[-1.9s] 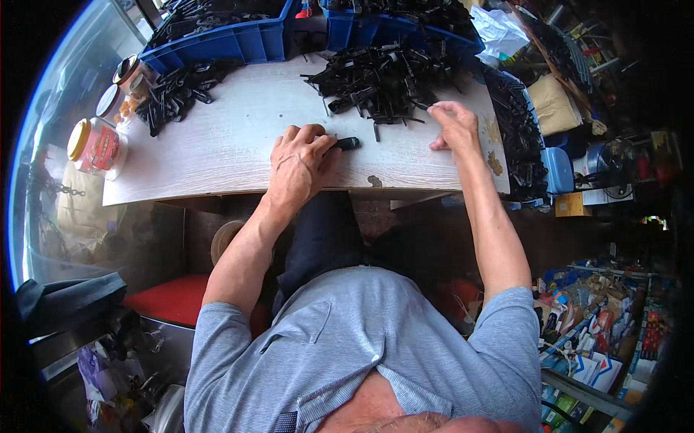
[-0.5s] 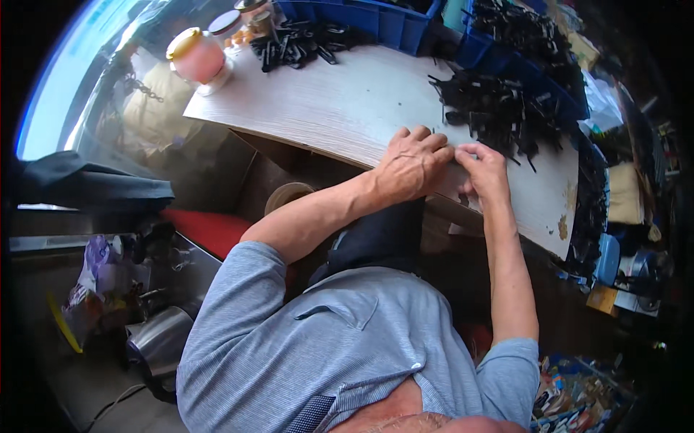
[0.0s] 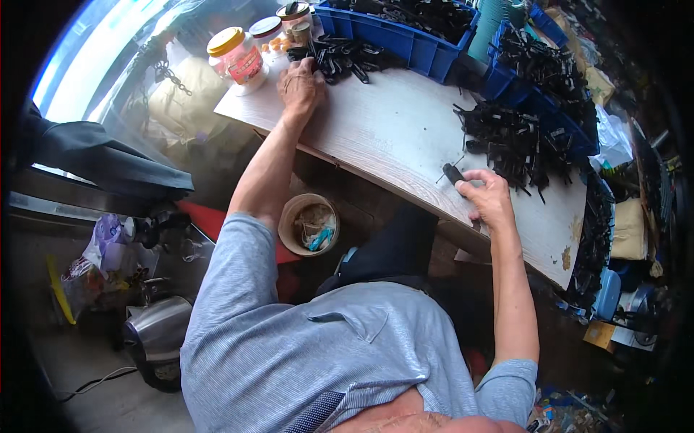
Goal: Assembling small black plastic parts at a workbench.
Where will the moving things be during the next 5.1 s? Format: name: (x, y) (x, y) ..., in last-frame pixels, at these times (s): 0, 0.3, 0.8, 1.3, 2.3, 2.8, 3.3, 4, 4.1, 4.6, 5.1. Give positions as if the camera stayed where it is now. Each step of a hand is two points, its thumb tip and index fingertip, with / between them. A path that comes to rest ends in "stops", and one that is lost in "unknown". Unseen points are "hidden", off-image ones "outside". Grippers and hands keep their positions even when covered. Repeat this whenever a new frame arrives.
black oblong plastic housing: (455, 176) (455, 171) (466, 171) (500, 191) hidden hidden hidden hidden hidden hidden hidden
small black part with metal pin: (449, 170) (449, 166) (462, 166) (498, 182) hidden hidden hidden hidden hidden hidden hidden
black oblong plastic housing: hidden hidden hidden (359, 111) (477, 174) (484, 176) (486, 178) (488, 178) (483, 175) (474, 176) (470, 183)
small black part with metal pin: hidden hidden hidden hidden (547, 176) (541, 177) (551, 197) (496, 177) (490, 173) (477, 175) (463, 177)
left hand: (314, 71)/(309, 59) (310, 71)/(311, 64) (340, 100)/(340, 92) (348, 113)/(349, 104) (466, 171)/(475, 164) (476, 178)/(482, 171) (477, 179)/(485, 170) (489, 179)/(497, 172) (481, 175)/(487, 169) (454, 188)/(469, 175) (361, 101)/(353, 88)
right hand: (458, 186)/(464, 178) (458, 180)/(464, 174) (468, 178)/(473, 176) (506, 196)/(505, 194) (555, 183)/(558, 174) (544, 185)/(548, 176) (553, 207)/(557, 205) (493, 185)/(497, 178) (487, 183)/(490, 174) (472, 182)/(475, 175) (478, 189)/(482, 187)

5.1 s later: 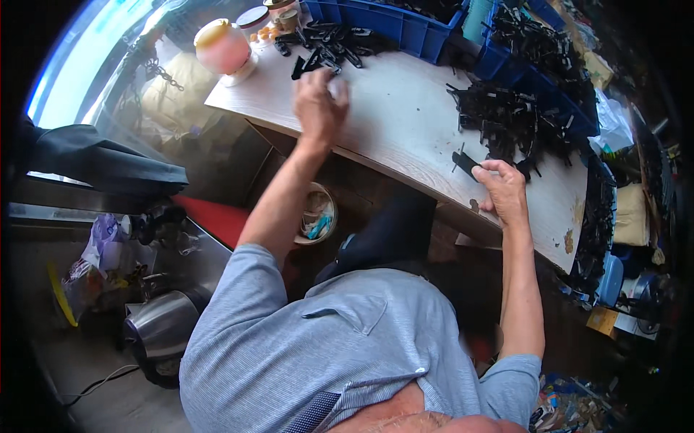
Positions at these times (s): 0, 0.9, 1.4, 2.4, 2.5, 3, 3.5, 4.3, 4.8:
black oblong plastic housing: (467, 166) (602, 195) hidden hidden hidden hidden hidden hidden hidden
small black part with metal pin: (460, 159) (601, 188) hidden hidden hidden hidden hidden hidden hidden
black oblong plastic housing: hidden (392, 92) (479, 156) (476, 158) (479, 156) (481, 157) (477, 154) (493, 162) hidden
small black part with metal pin: hidden (525, 168) (525, 168) (523, 174) (515, 170) (482, 157) (482, 157) (482, 157) hidden
black oblong plastic housing: hidden (362, 77) (358, 78) (358, 78) (358, 78) (358, 78) (358, 78) (387, 95) (406, 107)
left hand: (349, 85)/(340, 73) (382, 89)/(377, 85) (466, 154)/(470, 148) (470, 153)/(476, 140) (482, 153)/(489, 137) (460, 159)/(476, 150) (463, 157)/(472, 150) (401, 90)/(407, 67) (409, 119)/(430, 105)
right hand: (475, 171)/(479, 169) (611, 197)/(604, 203) (529, 177)/(534, 162) (525, 181)/(529, 178) (519, 179)/(522, 175) (477, 163)/(478, 153) (474, 162)/(473, 151) (497, 166)/(498, 166) (579, 174)/(577, 180)

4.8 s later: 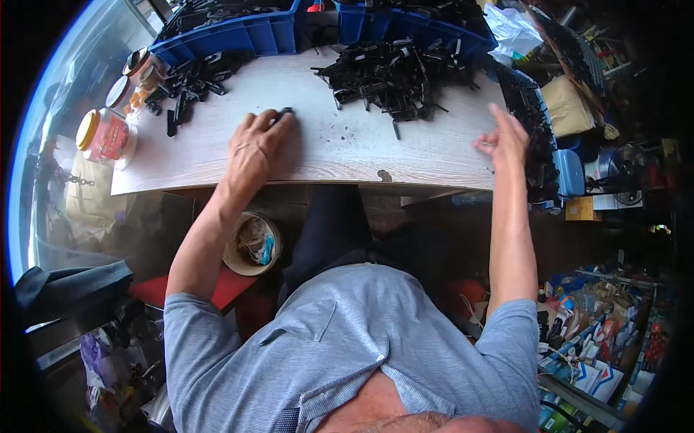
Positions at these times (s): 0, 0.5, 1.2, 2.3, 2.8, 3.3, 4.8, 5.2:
black oblong plastic housing: (279, 117) (291, 126) (337, 141) (353, 136) (351, 149) (346, 149) hidden hidden
small black part with metal pin: hidden (419, 108) (429, 112) (350, 137) (342, 152) (338, 153) hidden hidden
left hand: (276, 135)/(290, 111) (286, 135)/(283, 130) (329, 150)/(325, 143) (335, 155)/(340, 144) (327, 176)/(335, 159) (328, 183)/(335, 163) (339, 153)/(341, 139) (187, 124)/(176, 113)
right hand: (493, 106)/(494, 112) (417, 100)/(429, 100) (431, 105)/(433, 110) (348, 142)/(347, 134) (343, 160)/(345, 148) (343, 163)/(342, 151) (456, 105)/(462, 111) (420, 122)/(432, 128)

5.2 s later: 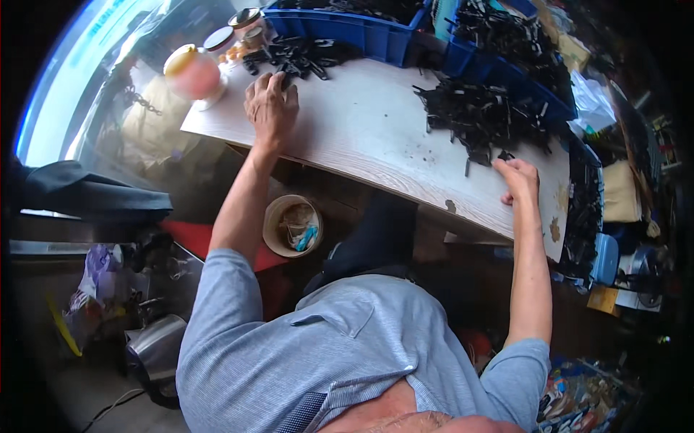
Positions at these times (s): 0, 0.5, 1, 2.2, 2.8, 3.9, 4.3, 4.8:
black oblong plastic housing: hidden hidden hidden (438, 156) (434, 160) (560, 163) hidden hidden
small black part with metal pin: (504, 157) (507, 159) (517, 175) (497, 171) (438, 149) (556, 154) hidden hidden
black oblong plastic housing: hidden (298, 93) (310, 92) (321, 94) (321, 94) (331, 92) (395, 122) (442, 154)
left hand: (295, 87)/(288, 73) (284, 97)/(284, 89) (303, 102)/(302, 91) (439, 160)/(449, 143) (424, 154)/(435, 143) (322, 98)/(323, 84) (377, 133)/(393, 122) (428, 157)/(435, 150)
right hand: (495, 160)/(503, 168) (510, 163)/(510, 175) (523, 172)/(518, 190) (512, 170)/(501, 191) (449, 146)/(438, 158) (566, 170)/(562, 174) (558, 170)/(560, 168) (531, 163)/(534, 153)

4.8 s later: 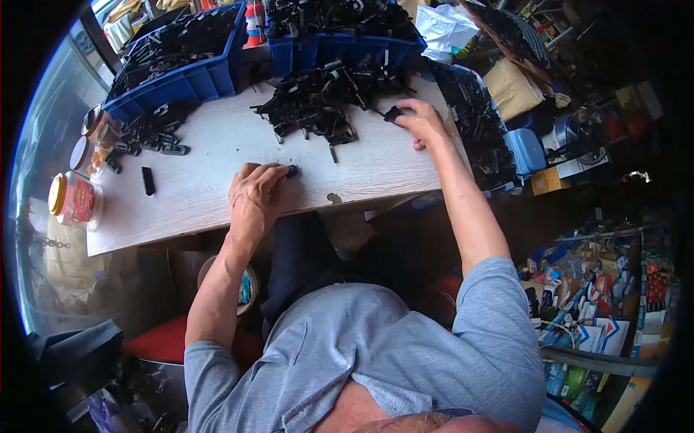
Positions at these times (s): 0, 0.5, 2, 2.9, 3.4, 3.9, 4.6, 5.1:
black oblong plastic housing: (287, 172) (279, 173) (301, 187) (309, 176) (482, 92) hidden hidden hidden
small black part with metal pin: (393, 114) (388, 119) (313, 162) (299, 174) (475, 84) hidden hidden hidden
black oblong plastic housing: (149, 181) (149, 181) (149, 181) (149, 181) (163, 166) (250, 159) (243, 173) (256, 180)
small black part with metal pin: hidden hidden hidden hidden hidden hidden (350, 135) (371, 144)
left hand: (280, 180)/(283, 168) (279, 179)/(272, 174) (295, 178)/(297, 169) (271, 178)/(257, 151) (160, 163)/(157, 156) (253, 179)/(258, 163) (241, 183)/(237, 172) (250, 184)/(249, 175)
right hand: (400, 118)/(400, 106) (385, 125)/(389, 111) (311, 153)/(312, 171) (320, 164)/(327, 171) (488, 85)/(483, 94) (365, 136)/(367, 124) (348, 148)/(354, 137) (373, 147)/(374, 145)

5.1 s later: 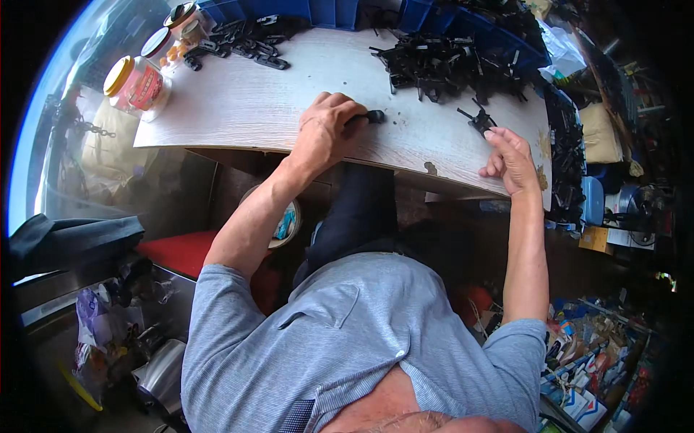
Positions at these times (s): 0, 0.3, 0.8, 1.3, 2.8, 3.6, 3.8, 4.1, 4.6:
black oblong plastic housing: (369, 117) (401, 128) (420, 136) (395, 127) (561, 135) hidden hidden hidden hidden
small black part with metal pin: (486, 128) (486, 124) (430, 132) (398, 122) (557, 126) hidden hidden hidden hidden
black oblong plastic housing: hidden hidden hidden hidden (326, 89) (394, 113) (388, 113) (381, 113) hidden
small black part with metal pin: hidden hidden hidden (481, 120) (481, 120) (489, 117) (492, 119) (452, 115) (418, 109)
left hand: (360, 119)/(362, 110) (390, 131)/(393, 121) (431, 132)/(438, 113) (387, 135)/(395, 125) (318, 92)/(313, 89) (383, 112)/(383, 96) (439, 132)/(457, 114) (447, 121)/(449, 114) (407, 110)/(420, 94)
right hand: (488, 132)/(486, 131) (490, 130)/(487, 130) (440, 138)/(441, 132) (402, 126)/(399, 121) (571, 129)/(566, 139) (496, 110)/(497, 113) (498, 111)/(495, 112) (458, 115)/(455, 117) (425, 106)/(417, 112)

